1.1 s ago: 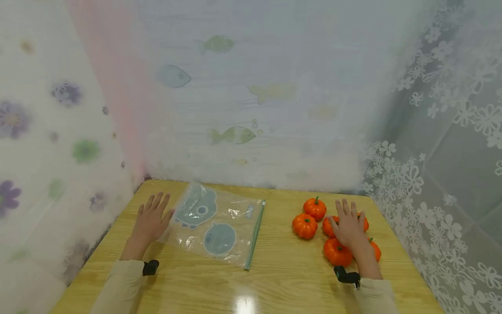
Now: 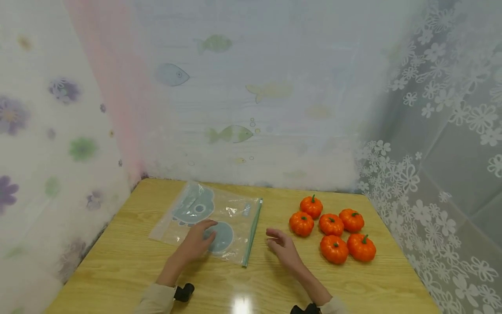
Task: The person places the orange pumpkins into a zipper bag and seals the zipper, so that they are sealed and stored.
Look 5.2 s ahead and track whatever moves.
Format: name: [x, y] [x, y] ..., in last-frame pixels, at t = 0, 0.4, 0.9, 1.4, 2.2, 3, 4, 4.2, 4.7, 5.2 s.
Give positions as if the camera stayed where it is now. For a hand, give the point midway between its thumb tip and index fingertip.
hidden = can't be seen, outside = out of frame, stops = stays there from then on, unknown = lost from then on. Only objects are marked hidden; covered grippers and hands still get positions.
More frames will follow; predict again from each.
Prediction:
left hand: [215, 228] [232, 229] [246, 222] [247, 223] [247, 222] [242, 218] [225, 200] [218, 197] [209, 199] [215, 201]
right hand: [265, 235] [262, 226] [262, 216] [257, 214] [248, 218] [243, 219] [254, 211] [257, 211] stops

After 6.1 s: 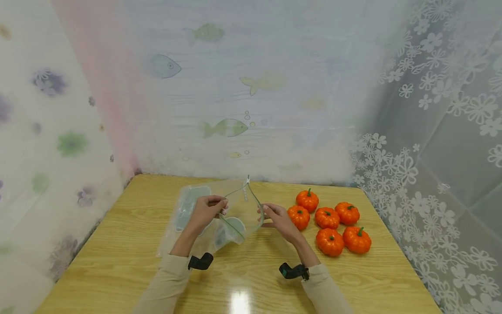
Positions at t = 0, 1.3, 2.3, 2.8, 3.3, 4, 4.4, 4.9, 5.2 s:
small orange pumpkin: [298, 218] [298, 218] [296, 217] [296, 216] [296, 217] [295, 218] [293, 220] [287, 219] [282, 219]
right hand: [259, 206] [292, 206] [292, 214] [293, 212] [294, 213] [295, 214] [293, 216] [287, 217] [283, 217]

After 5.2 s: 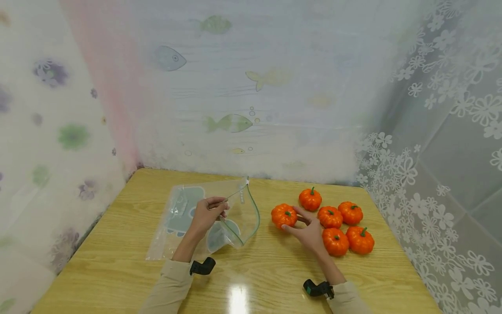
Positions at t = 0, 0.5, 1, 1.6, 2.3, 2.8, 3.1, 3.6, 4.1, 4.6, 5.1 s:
small orange pumpkin: [284, 217] [271, 219] [252, 225] [248, 216] [246, 215] [244, 216] stops
left hand: [225, 201] [227, 203] [231, 205] [236, 204] stops
right hand: [285, 215] [273, 219] [254, 223] [249, 215] [244, 211] [242, 213] [242, 211] [240, 209] [241, 210] [248, 208] [261, 211]

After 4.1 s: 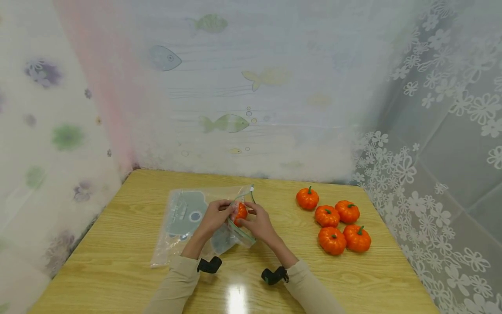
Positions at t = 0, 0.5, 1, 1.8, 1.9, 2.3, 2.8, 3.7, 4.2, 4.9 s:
small orange pumpkin: [332, 241] [332, 241] [332, 241] [332, 241] [332, 241] [332, 241] [332, 241] [321, 233] [315, 232] [311, 231]
right hand: [239, 210] [245, 209] [259, 211] [286, 224] [291, 224] [316, 227] [335, 229] [324, 234] [320, 232] [311, 228]

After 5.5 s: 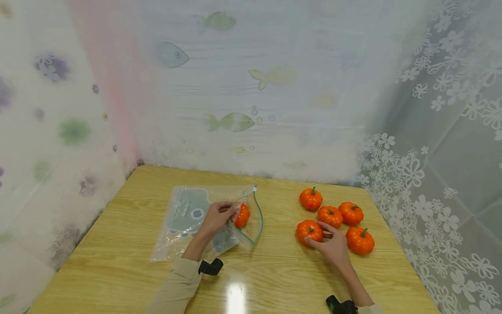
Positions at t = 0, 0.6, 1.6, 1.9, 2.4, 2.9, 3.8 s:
small orange pumpkin: [310, 233] [302, 234] [273, 224] [263, 226] [251, 233] [249, 227] [247, 226]
right hand: [309, 229] [302, 229] [275, 222] [265, 223] [251, 230] [247, 225] [248, 223]

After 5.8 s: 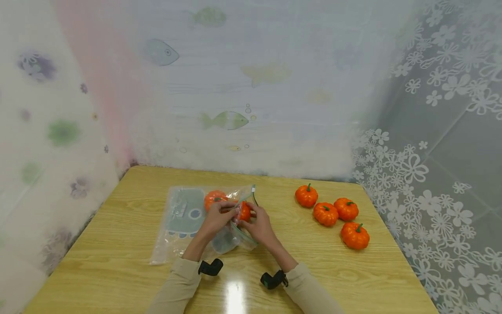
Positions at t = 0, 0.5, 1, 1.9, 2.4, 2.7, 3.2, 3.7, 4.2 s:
clear zipper bag with blue print: [205, 222] [212, 243] stops
small orange pumpkin: [244, 212] [251, 232] stops
left hand: [238, 207] [244, 223] [244, 225] [239, 226] stops
right hand: [240, 210] [253, 230] [267, 228] [311, 221] [342, 218] [359, 219] [372, 225] [368, 233] [369, 232]

